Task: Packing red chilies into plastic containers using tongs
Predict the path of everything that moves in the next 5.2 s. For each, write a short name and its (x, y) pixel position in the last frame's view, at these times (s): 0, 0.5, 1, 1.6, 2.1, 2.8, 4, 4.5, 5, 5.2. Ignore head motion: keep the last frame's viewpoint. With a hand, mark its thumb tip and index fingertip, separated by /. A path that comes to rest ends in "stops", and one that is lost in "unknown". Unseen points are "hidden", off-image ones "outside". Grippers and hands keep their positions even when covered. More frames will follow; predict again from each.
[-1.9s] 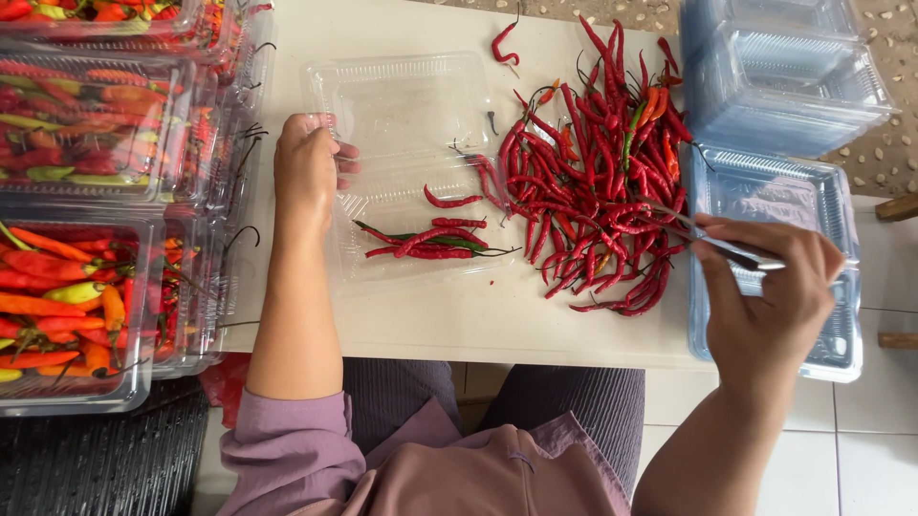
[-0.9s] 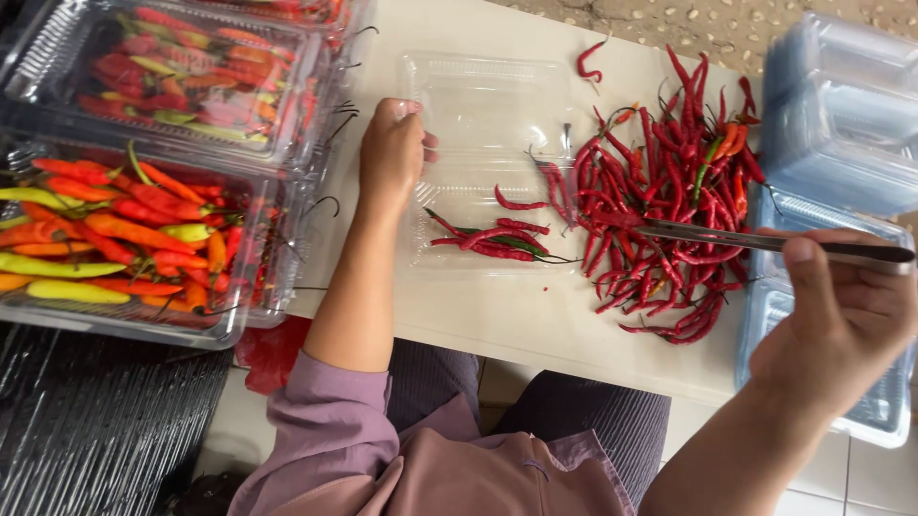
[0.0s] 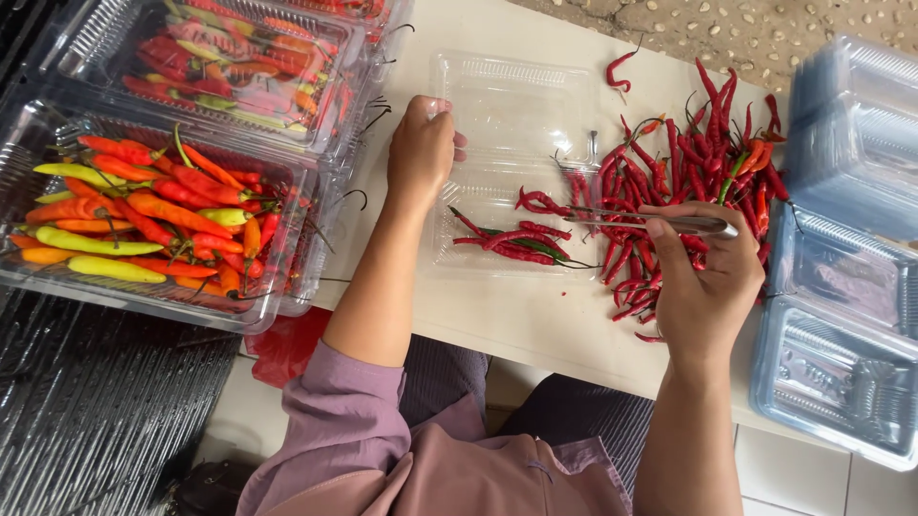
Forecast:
metal tongs: (648, 221) (716, 227) (779, 271) (750, 267) (793, 274) (851, 273) (650, 241) (687, 213) (725, 223) (754, 231)
thin red chili: hidden hidden hidden hidden (677, 237) (733, 199) (514, 216) stops
right hand: (654, 217)/(670, 213) (722, 227)/(748, 222) (782, 254)/(797, 269) (755, 257)/(772, 264) (802, 259)/(829, 274) (910, 290)/(886, 306) (650, 232)/(666, 235) (701, 209)/(718, 212) (728, 217)/(743, 221) (764, 220)/(787, 235)

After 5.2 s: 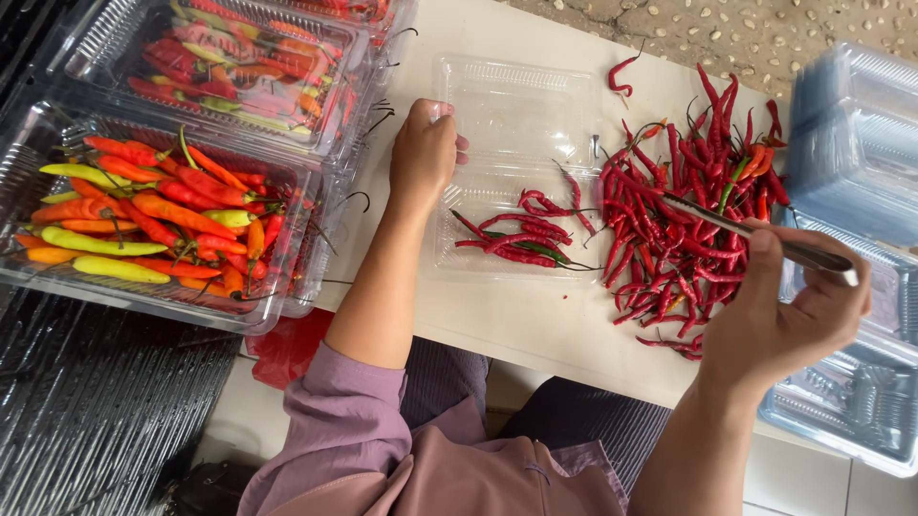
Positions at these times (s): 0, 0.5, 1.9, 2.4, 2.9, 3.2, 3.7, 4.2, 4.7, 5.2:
metal tongs: (757, 235) (685, 236) (669, 230) (735, 248) (668, 217) (701, 223) (827, 268) (760, 235) (637, 188) (656, 231)
long-stemmed red chili: (640, 188) (548, 200) (506, 215) (506, 215) (506, 215) (506, 215) (506, 215) (506, 215) (506, 215) hidden
long curved red chili: hidden hidden hidden hidden hidden hidden (708, 186) (623, 190) (516, 195) (522, 215)
right hand: (768, 225)/(790, 239) (699, 236)/(725, 242) (684, 222)/(688, 230) (753, 230)/(756, 241) (670, 211)/(683, 210) (712, 212)/(727, 219) (867, 267)/(849, 275) (803, 231)/(799, 232) (662, 169)/(665, 164) (657, 217)/(668, 215)

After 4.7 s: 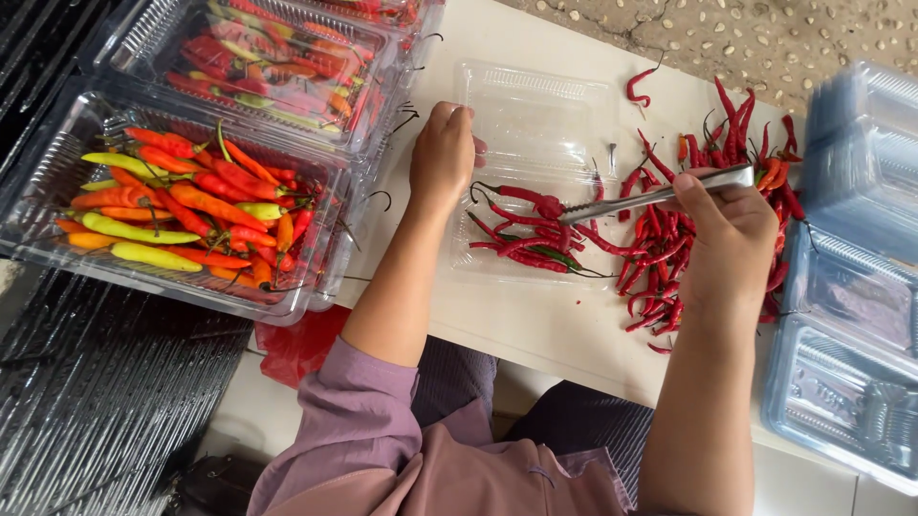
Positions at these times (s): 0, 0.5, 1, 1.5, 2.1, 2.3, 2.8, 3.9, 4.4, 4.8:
metal tongs: (657, 196) (676, 238) (738, 251) (715, 232) (698, 213) (755, 227) (730, 217) (723, 230) (686, 199) (743, 80)
long curved red chili: (534, 199) (543, 219) stops
slender bent red chili: hidden hidden hidden (631, 191) (628, 195) (629, 195) (628, 196) (629, 193) (564, 188) (509, 202)
right hand: (682, 177)/(685, 173) (678, 225)/(689, 223) (747, 236)/(764, 250) (722, 211)/(731, 220) (717, 197)/(726, 209) (776, 211)/(790, 231) (750, 211)/(762, 215) (745, 209)/(746, 224) (715, 188)/(733, 186) (754, 64)/(771, 66)

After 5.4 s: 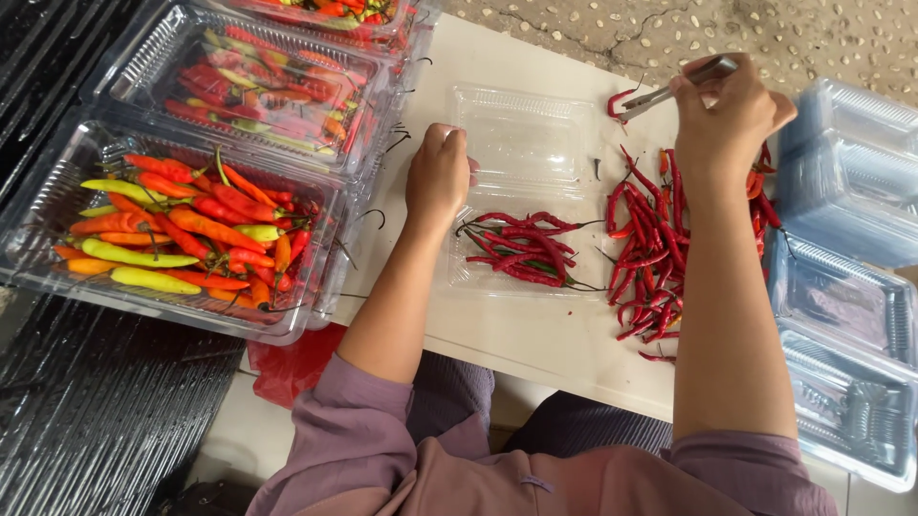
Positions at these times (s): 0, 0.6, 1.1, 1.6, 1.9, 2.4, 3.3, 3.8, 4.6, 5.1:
metal tongs: (674, 90) (719, 140) (558, 220) (588, 234) (758, 270) (809, 287) (796, 296) (772, 318) (632, 257) (579, 240)
hook-shaped red chili: (614, 105) (610, 130) (477, 221) stops
curly red chili: hidden hidden hidden hidden hidden hidden (743, 289) (719, 291) (519, 271) (487, 271)
right hand: (679, 75)/(694, 74) (739, 121)/(751, 124) (571, 211)/(588, 212) (584, 228)/(609, 230) (768, 263)/(802, 269) (805, 281)/(826, 285) (790, 287)/(822, 300) (758, 300)/(781, 305) (662, 246)/(667, 238) (594, 220)/(598, 216)

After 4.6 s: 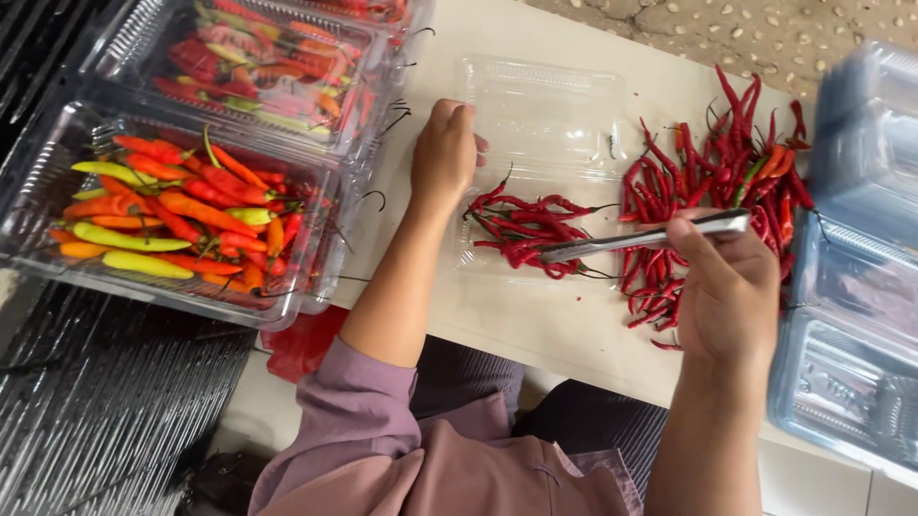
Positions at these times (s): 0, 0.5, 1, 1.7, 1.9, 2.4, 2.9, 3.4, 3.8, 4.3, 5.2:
metal tongs: (645, 238) (588, 219) (600, 248) (826, 291) (796, 265) (796, 263) (868, 312) (757, 211) (654, 155) (667, 149) (817, 245)
curly red chili: (525, 252) (492, 252) stops
thick long red chili: hidden hidden hidden hidden hidden (713, 241) (722, 232) (590, 232) (535, 206) (538, 193) (540, 196)
right hand: (679, 226)/(685, 217) (605, 198)/(610, 194) (605, 246)/(616, 235) (846, 282)/(869, 293) (815, 252)/(826, 265) (814, 248)/(828, 257) (895, 306)/outside (775, 194)/(790, 182) (664, 135)/(670, 129) (671, 136)/(679, 133) (849, 234)/(865, 244)

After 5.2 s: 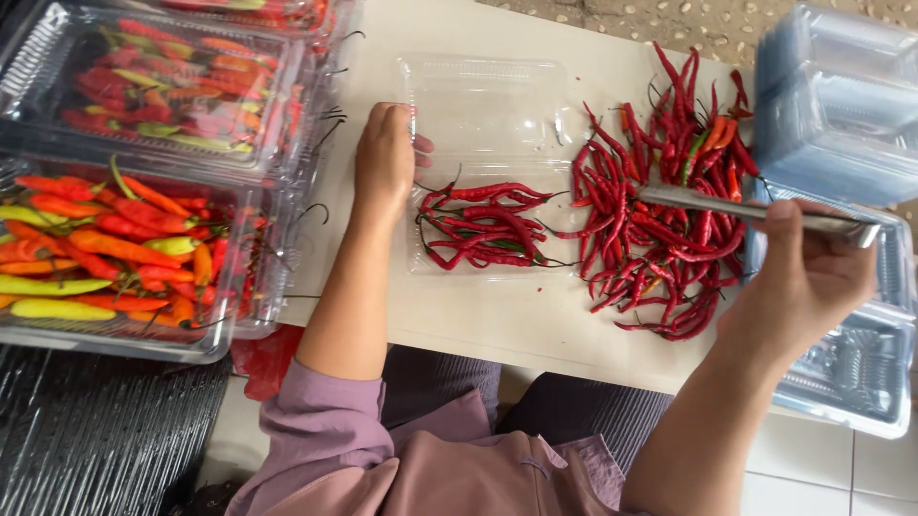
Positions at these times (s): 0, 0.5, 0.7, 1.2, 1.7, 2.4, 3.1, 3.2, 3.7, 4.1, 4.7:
metal tongs: (757, 214) (704, 232) (726, 231) (574, 273) (543, 291) (680, 239) (662, 248) (689, 249) (630, 228) (681, 254) (663, 249)
thin curved red chili: (581, 234) (581, 234) (581, 234) (581, 234) (581, 234) (581, 234) (591, 228) (597, 220) (512, 226) stops
right hand: (785, 200)/(801, 208) (715, 224)/(729, 235) (737, 219)/(762, 232) (570, 276)/(588, 282) (535, 296)/(551, 294) (686, 234)/(720, 241) (660, 244)/(681, 251) (685, 237)/(702, 246) (632, 230)/(660, 219) (690, 238)/(699, 250) (668, 232)/(688, 251)

